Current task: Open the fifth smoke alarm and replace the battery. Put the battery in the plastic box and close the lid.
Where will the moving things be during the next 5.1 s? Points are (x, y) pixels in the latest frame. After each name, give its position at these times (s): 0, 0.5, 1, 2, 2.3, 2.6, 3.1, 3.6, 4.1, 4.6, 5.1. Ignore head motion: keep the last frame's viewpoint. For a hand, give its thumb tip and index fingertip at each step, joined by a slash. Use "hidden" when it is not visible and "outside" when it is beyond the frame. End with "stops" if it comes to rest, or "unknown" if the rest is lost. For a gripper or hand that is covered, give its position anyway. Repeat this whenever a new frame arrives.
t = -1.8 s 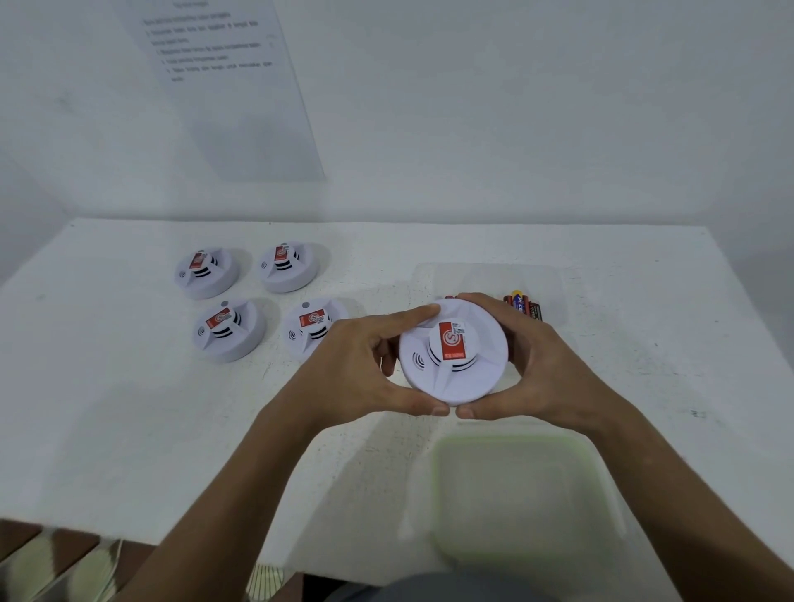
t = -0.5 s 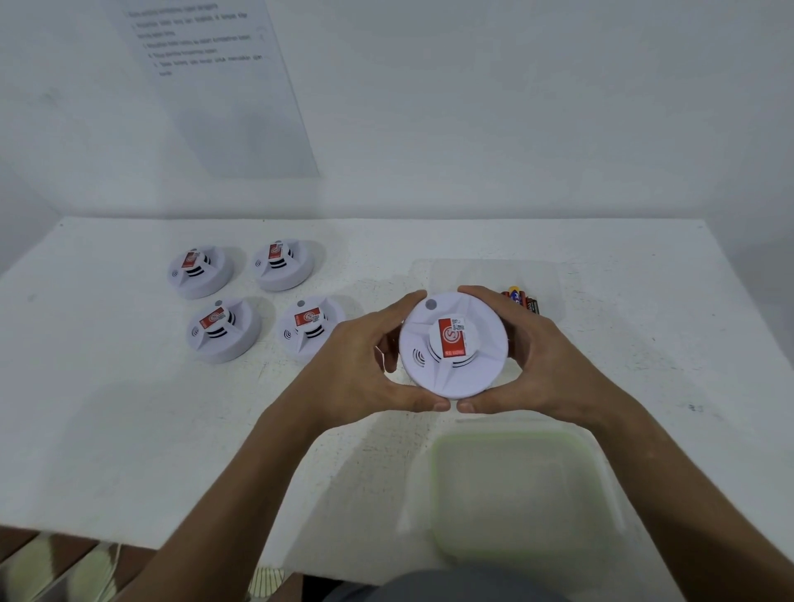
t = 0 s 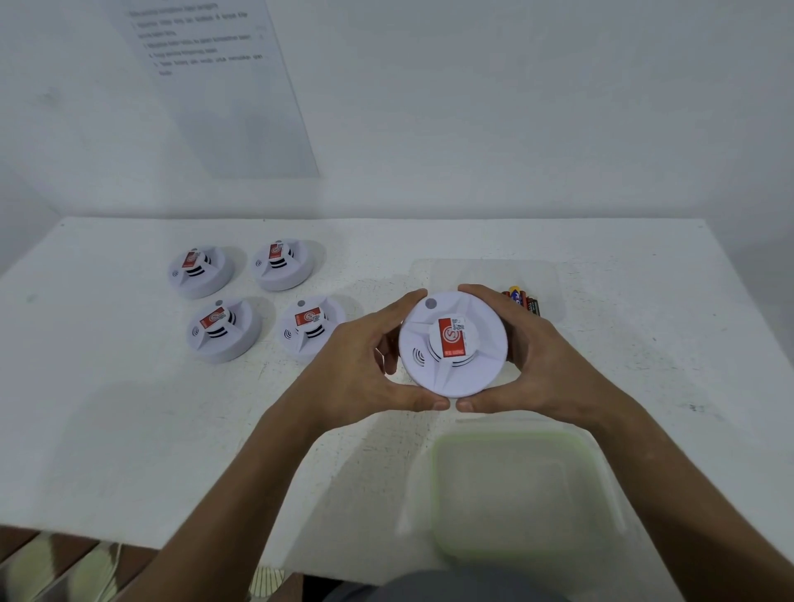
white round smoke alarm: (453, 344) (452, 345) (450, 345) (429, 322) (377, 257) (363, 253) stops
clear green-rimmed plastic lid: (520, 495) (520, 495) (520, 495) (520, 495) (520, 495) (520, 495) (520, 495) (520, 495) (520, 495) (515, 493) (499, 275)
left hand: (452, 392)/(445, 291) (450, 392)/(442, 294) (450, 391)/(442, 295) (425, 369)/(418, 279) (378, 293)/(369, 239) (359, 282)/(349, 259) (356, 282)/(340, 262) (418, 323)/(396, 270) (507, 596)/(451, 435) outside/(459, 439) (482, 350)/(446, 225)
right hand: (458, 402)/(456, 296) (457, 402)/(454, 300) (455, 402)/(449, 300) (432, 380)/(425, 281) (383, 306)/(373, 248) (376, 287)/(376, 251) (374, 286)/(380, 258) (433, 330)/(444, 253) (558, 550)/(592, 446) outside/(592, 462) (521, 345)/(571, 240)

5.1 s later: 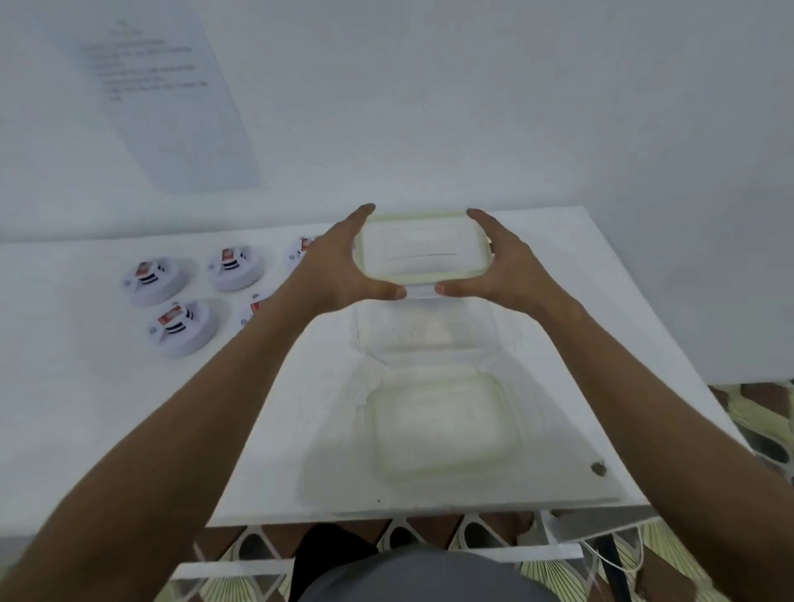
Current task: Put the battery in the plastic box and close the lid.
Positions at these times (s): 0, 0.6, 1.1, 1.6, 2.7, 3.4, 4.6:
left hand: (407, 295)/(372, 205) (407, 275)/(378, 214) (405, 275)/(378, 214) (405, 275)/(379, 217) (414, 282)/(409, 207) (423, 283)/(414, 205) (425, 271)/(384, 204)
right hand: (437, 289)/(468, 211) (430, 271)/(452, 217) (433, 271)/(458, 217) (442, 276)/(456, 218) (439, 282)/(435, 206) (443, 281)/(434, 208) (439, 279)/(460, 202)

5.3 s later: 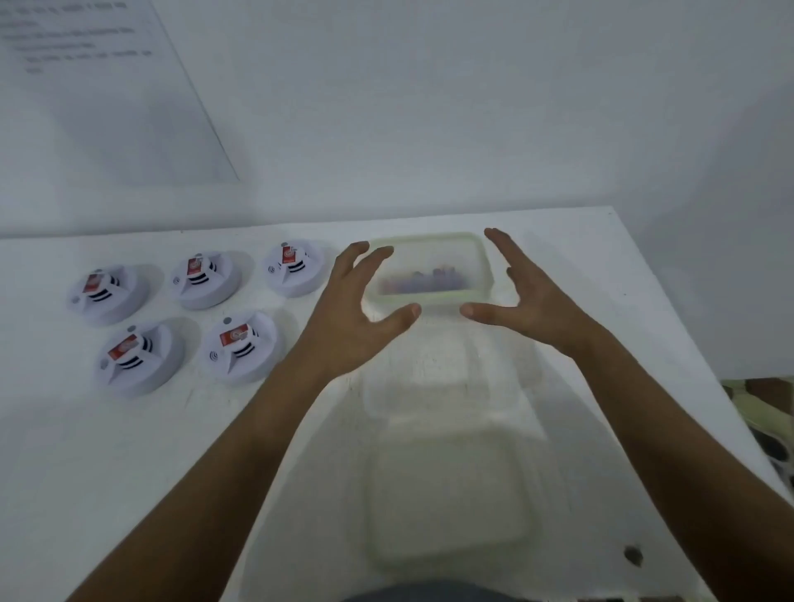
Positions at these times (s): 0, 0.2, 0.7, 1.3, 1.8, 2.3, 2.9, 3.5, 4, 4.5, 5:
clear green-rimmed plastic lid: (448, 496) (448, 496) (450, 492) (448, 403) (441, 364) (442, 360) (441, 356) (435, 351) stops
left hand: (417, 305)/(394, 246) (411, 418)/(387, 351) outside/(397, 445) (406, 512)/(398, 351) (402, 435)/(392, 305) (415, 428)/(421, 302) (417, 419)/(404, 297) (428, 399)/(363, 313) (408, 356)/(358, 308) (370, 299)/(369, 271) (364, 305)/(365, 277)
right hand: (461, 308)/(486, 228) (487, 405)/(505, 307) (493, 586)/(494, 433) (500, 508)/(519, 341) (477, 431)/(487, 303) (463, 423)/(455, 305) (463, 422)/(472, 293) (457, 415)/(504, 301) (456, 419)/(473, 317) (494, 297)/(483, 271) (499, 298)/(488, 274)

